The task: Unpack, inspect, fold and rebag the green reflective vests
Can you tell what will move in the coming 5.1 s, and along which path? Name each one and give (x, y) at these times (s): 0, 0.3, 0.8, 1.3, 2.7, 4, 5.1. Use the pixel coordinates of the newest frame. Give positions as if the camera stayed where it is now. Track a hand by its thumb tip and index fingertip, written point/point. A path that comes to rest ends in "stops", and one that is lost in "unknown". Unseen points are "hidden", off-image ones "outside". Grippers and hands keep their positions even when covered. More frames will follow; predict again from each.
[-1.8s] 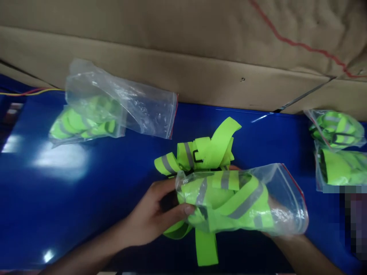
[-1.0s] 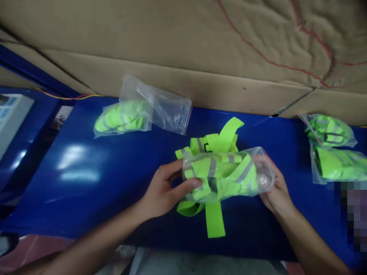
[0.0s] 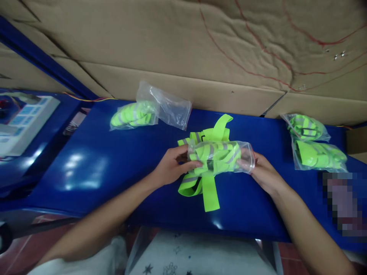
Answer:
green reflective strap vest: (215, 157) (216, 153) (216, 167) (224, 164) (235, 166) (243, 158) (243, 158)
clear zip bag: (221, 157) (220, 155) (217, 163) (213, 157) (113, 98) (131, 96) (131, 96)
green reflective strap vest: (306, 127) (306, 127) (306, 127) (306, 127) (306, 127) (306, 127) (250, 169)
clear zip bag: (305, 127) (305, 127) (305, 127) (305, 127) (305, 127) (305, 127) (253, 166)
left hand: (202, 166)/(197, 162) (203, 166)/(193, 165) (206, 179)/(195, 175) (190, 159)/(181, 165) (107, 105)/(92, 92) (179, 140)/(187, 121) (238, 220)/(237, 147)
right hand: (234, 164)/(230, 155) (236, 167)/(236, 148) (234, 173)/(231, 160) (248, 165)/(244, 158) (241, 160)/(245, 150) (321, 129)/(324, 114) (306, 161)/(292, 154)

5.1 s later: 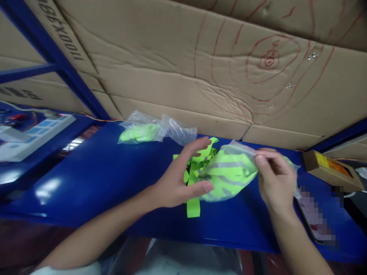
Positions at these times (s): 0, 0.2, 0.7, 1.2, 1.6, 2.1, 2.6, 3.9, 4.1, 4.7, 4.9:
green reflective strap vest: (229, 174) (189, 201) (191, 199) (193, 199) (189, 208) (190, 212) (192, 212) (215, 204) (203, 206) (217, 174) (215, 173)
clear zip bag: (231, 171) (191, 196) (194, 197) (195, 197) (192, 207) (196, 210) (196, 212) (216, 205) (213, 206) (223, 174) (221, 173)
left hand: (212, 186)/(210, 141) (205, 168)/(208, 165) (204, 170)/(204, 173) (204, 173)/(204, 174) (208, 177)/(205, 185) (211, 189)/(210, 182) (208, 186)/(212, 182) (210, 224)/(206, 224) (216, 220)/(215, 195) (210, 193)/(208, 165) (209, 190)/(207, 164)
right hand: (254, 158)/(250, 156) (215, 177)/(212, 178) (216, 176)/(214, 177) (217, 175)/(215, 178) (212, 182)/(210, 183) (210, 188)/(215, 193) (215, 190)/(216, 189) (220, 184)/(225, 189) (222, 186)/(225, 190) (241, 178)/(244, 170) (233, 183)/(232, 162)

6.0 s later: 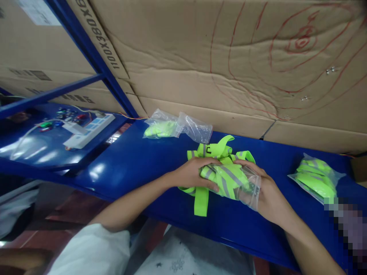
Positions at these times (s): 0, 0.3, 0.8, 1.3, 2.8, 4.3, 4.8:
green reflective strap vest: (227, 179) (229, 177) (249, 153) (261, 139) (251, 142) stops
clear zip bag: (232, 182) (229, 176) (225, 145) (164, 121) (205, 128) (212, 124) (212, 124)
green reflective strap vest: (315, 178) (315, 178) (315, 178) (315, 178) (315, 178) (240, 146) (231, 139)
clear zip bag: (315, 180) (315, 180) (315, 180) (315, 180) (315, 180) (246, 148) (233, 139)
left hand: (219, 194)/(222, 167) (211, 187)/(217, 164) (184, 154)/(192, 140) (149, 133)/(148, 141) (213, 138)/(214, 129) (225, 134)/(224, 134) (215, 127)/(218, 127)
right hand: (235, 189)/(231, 176) (244, 180)/(244, 181) (269, 156)/(269, 162) (285, 150)/(280, 158) (281, 150)/(280, 153) (248, 161)/(252, 147) (269, 144)/(262, 151)

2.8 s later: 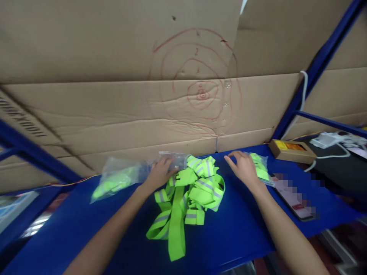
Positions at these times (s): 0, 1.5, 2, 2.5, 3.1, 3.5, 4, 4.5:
green reflective strap vest: (259, 167) (200, 166) (191, 163) (186, 174) (183, 176) (185, 183) (193, 182) (194, 176)
clear zip bag: (261, 169) (204, 166) (192, 163) (189, 172) (185, 177) (186, 181) (194, 180) (193, 174)
left hand: (178, 168)/(176, 159) (180, 163)/(181, 163) (171, 160)/(176, 158) (195, 197)/(201, 193) (198, 190)/(185, 198) (187, 170)/(173, 180) (195, 179)/(192, 186) (187, 176)/(183, 164)
right hand: (227, 158)/(229, 159) (206, 178)/(201, 166) (211, 159)/(213, 165) (206, 172)/(203, 175) (195, 188)/(197, 191) (204, 177)/(207, 184) (208, 177)/(204, 172) (208, 174)/(204, 164)

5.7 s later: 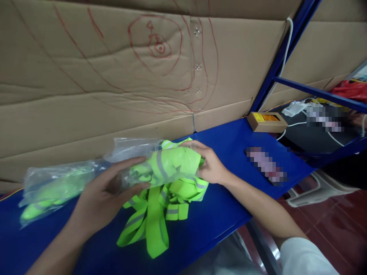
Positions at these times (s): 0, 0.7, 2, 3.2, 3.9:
green reflective strap vest: (188, 189) (188, 189) (191, 141) (200, 137) (200, 137)
green reflective strap vest: (169, 165) (171, 176) (211, 155) (229, 142) (228, 141)
clear zip bag: (156, 168) (123, 190) (87, 175) (237, 118) (225, 132)
left hand: (146, 184)/(140, 162) (107, 194)/(111, 198) (64, 187)/(69, 189) (158, 216)/(167, 199) (151, 217)/(165, 208)
right hand: (183, 168)/(178, 155) (172, 181)/(173, 171) (182, 190)/(167, 185) (244, 118)/(255, 108) (232, 127)/(231, 120)

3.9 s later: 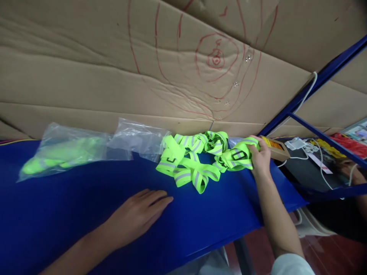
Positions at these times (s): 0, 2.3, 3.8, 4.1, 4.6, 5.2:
green reflective strap vest with black buckle: (185, 167) (185, 167) (193, 192) (188, 191) (165, 192) (170, 188)
green reflective strap vest: (239, 155) (216, 166) (232, 159) stops
left hand: (160, 205)/(173, 200) (169, 237)/(180, 218) (168, 222)/(164, 221) outside/(179, 239) (164, 198)/(160, 194) (167, 208)/(171, 192)
right hand: (249, 143)/(248, 137) (215, 159)/(212, 151) (187, 183)/(181, 168) (191, 175)/(188, 165) (194, 176)/(189, 167) (208, 161)/(210, 167)

